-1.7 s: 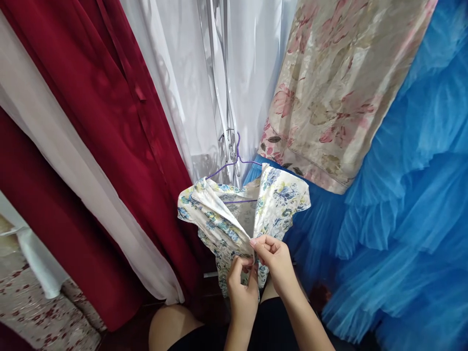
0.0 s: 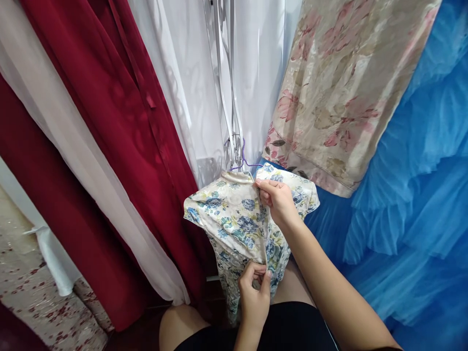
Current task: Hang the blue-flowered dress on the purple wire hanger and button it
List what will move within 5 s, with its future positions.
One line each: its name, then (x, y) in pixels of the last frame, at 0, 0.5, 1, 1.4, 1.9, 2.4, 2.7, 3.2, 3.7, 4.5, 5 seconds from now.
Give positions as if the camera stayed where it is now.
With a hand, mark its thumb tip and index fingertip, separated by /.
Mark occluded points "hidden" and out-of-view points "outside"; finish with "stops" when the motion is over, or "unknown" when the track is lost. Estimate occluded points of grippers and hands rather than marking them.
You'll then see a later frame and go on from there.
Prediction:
blue-flowered white dress: (247, 232) (249, 232) (253, 233) (248, 234) (256, 224) (261, 235) (272, 243) (265, 269) (263, 300) (296, 300) (299, 294)
left hand: (269, 270)/(269, 273) (265, 270)/(265, 275) (245, 183)/(251, 173) (230, 173)/(232, 172) (182, 200)/(184, 200) (202, 239)/(202, 240) (224, 239)/(225, 236) (258, 249)/(263, 251) (254, 247)/(254, 243) (282, 272)/(283, 256) (274, 265)/(269, 271)
right hand: (256, 179)/(259, 190) (258, 174)/(263, 186) (258, 178)/(260, 189) (251, 190)/(257, 198) (247, 215)/(248, 220) (271, 231)/(274, 238) (307, 237)/(311, 242) (282, 240)/(272, 247) (255, 269)/(252, 272) (303, 256)/(300, 251) (315, 249)/(317, 246)

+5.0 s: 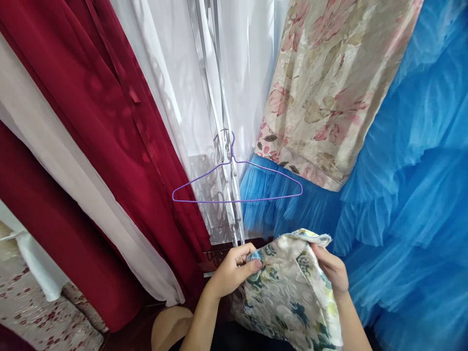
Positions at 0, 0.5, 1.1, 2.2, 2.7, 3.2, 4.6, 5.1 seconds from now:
blue-flowered white dress: (287, 291) (263, 268) (219, 236) (247, 239) (247, 234) (241, 235) hidden hidden
left hand: (262, 263)/(259, 269) (199, 252)/(200, 251) (173, 198)/(177, 197) (189, 183)/(188, 188) (179, 192)/(182, 194) (176, 205)/(179, 204) unknown

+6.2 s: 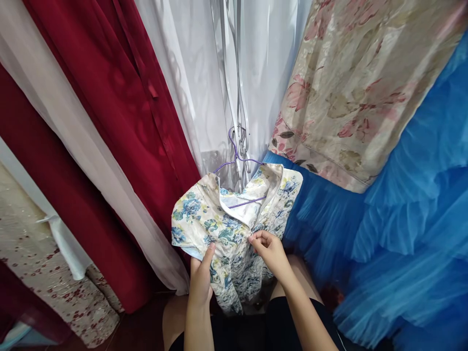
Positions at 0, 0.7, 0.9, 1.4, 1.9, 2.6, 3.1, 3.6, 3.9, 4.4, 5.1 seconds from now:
blue-flowered white dress: (234, 239) (237, 239) (237, 238) (238, 235) (238, 232) (244, 228) (242, 225) stops
left hand: (213, 240)/(202, 229) (214, 240)/(207, 232) (215, 241)/(207, 232) (221, 242)/(211, 230) (236, 255)/(218, 233) (243, 249)/(239, 241) (251, 250)/(252, 250) (250, 252)/(252, 251) (249, 252)/(252, 250) (250, 254)/(251, 251) (253, 253)/(254, 256)
right hand: (249, 236)/(252, 242) (258, 237)/(259, 245) (257, 238)/(258, 245) (257, 236)/(259, 243) (259, 236)/(258, 242) (260, 240)/(263, 251) (249, 246)/(251, 255) (250, 247)/(254, 251) (253, 248)/(255, 254) (252, 252)/(253, 259) (255, 239)/(255, 246)

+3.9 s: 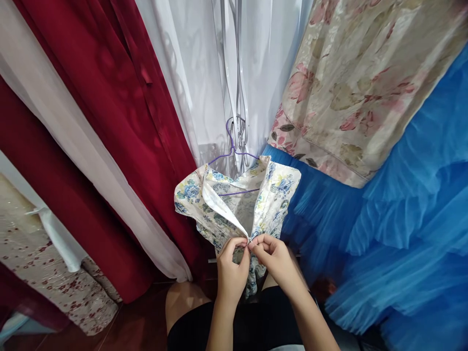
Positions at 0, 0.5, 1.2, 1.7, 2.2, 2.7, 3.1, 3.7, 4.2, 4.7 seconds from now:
blue-flowered white dress: (238, 219) (239, 219) (236, 219) (235, 218) (235, 217) (236, 218) (241, 219) (236, 210) (251, 231) (256, 262)
left hand: (246, 247)/(248, 245) (246, 248)/(248, 246) (249, 248)/(251, 250) (250, 249)/(251, 251) (258, 248)/(259, 248) (250, 241)/(251, 244) (243, 177)/(245, 171) (168, 173)/(171, 177) (195, 211)/(196, 216) (247, 230)/(250, 229)
right hand: (250, 243)/(251, 249) (249, 247)/(249, 253) (252, 234)/(252, 240) (251, 214)/(251, 219) (248, 186)/(253, 194) (245, 173)/(246, 177) (251, 179)/(249, 183) (239, 200)/(242, 205) (270, 222)/(269, 226) (270, 236)/(261, 238)

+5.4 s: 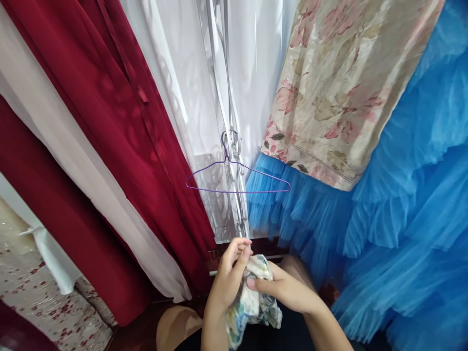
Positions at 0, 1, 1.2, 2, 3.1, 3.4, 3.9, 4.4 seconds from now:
blue-flowered white dress: (252, 297) (274, 242) (259, 235) (249, 218) (260, 227) (253, 223) (184, 288) (197, 286)
purple wire hanger: (233, 175) (233, 175) (233, 175) (233, 175) (235, 163) (225, 158) (146, 237) (177, 240)
left hand: (248, 248)/(256, 247) (231, 250)/(224, 260) (232, 242)/(230, 249) (182, 206)/(185, 205) (210, 186)/(207, 188) (204, 180)/(200, 186) (193, 179)/(199, 208) (215, 189)/(207, 221)
right hand: (248, 282)/(238, 274) (301, 174)/(304, 184) (272, 165)/(277, 168) (264, 171)/(260, 173) (291, 154)/(290, 158) (282, 151)/(278, 157) (256, 266)/(225, 219) (259, 242)/(254, 224)

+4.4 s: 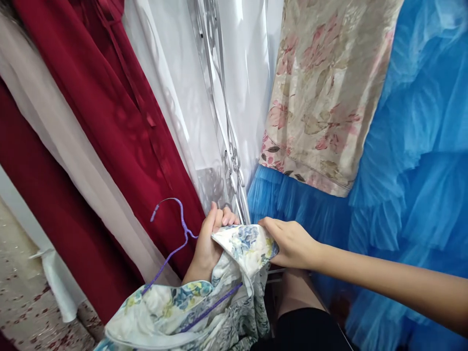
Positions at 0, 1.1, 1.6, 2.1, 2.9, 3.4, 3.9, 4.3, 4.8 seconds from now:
blue-flowered white dress: (208, 297) (222, 281) (243, 236) (245, 246) (243, 244) (248, 241) (251, 235) (252, 231) (249, 228)
purple wire hanger: (189, 252) (241, 216) (242, 169) (245, 182) stops
left hand: (221, 202)/(214, 232) (253, 200)/(250, 194) (207, 232)/(203, 222) (212, 255)/(208, 249) (215, 261)/(211, 255) (211, 264)/(194, 264) (260, 270)/(262, 267) (265, 265)/(267, 262) (278, 264)/(280, 266)
right hand: (265, 252)/(259, 234) (299, 240)/(300, 227) (287, 196)/(287, 182) (280, 246)/(280, 250) (264, 248)/(262, 259) (271, 254)/(271, 267) (262, 264)/(263, 279) (256, 248)/(256, 261) (250, 186)/(250, 193)

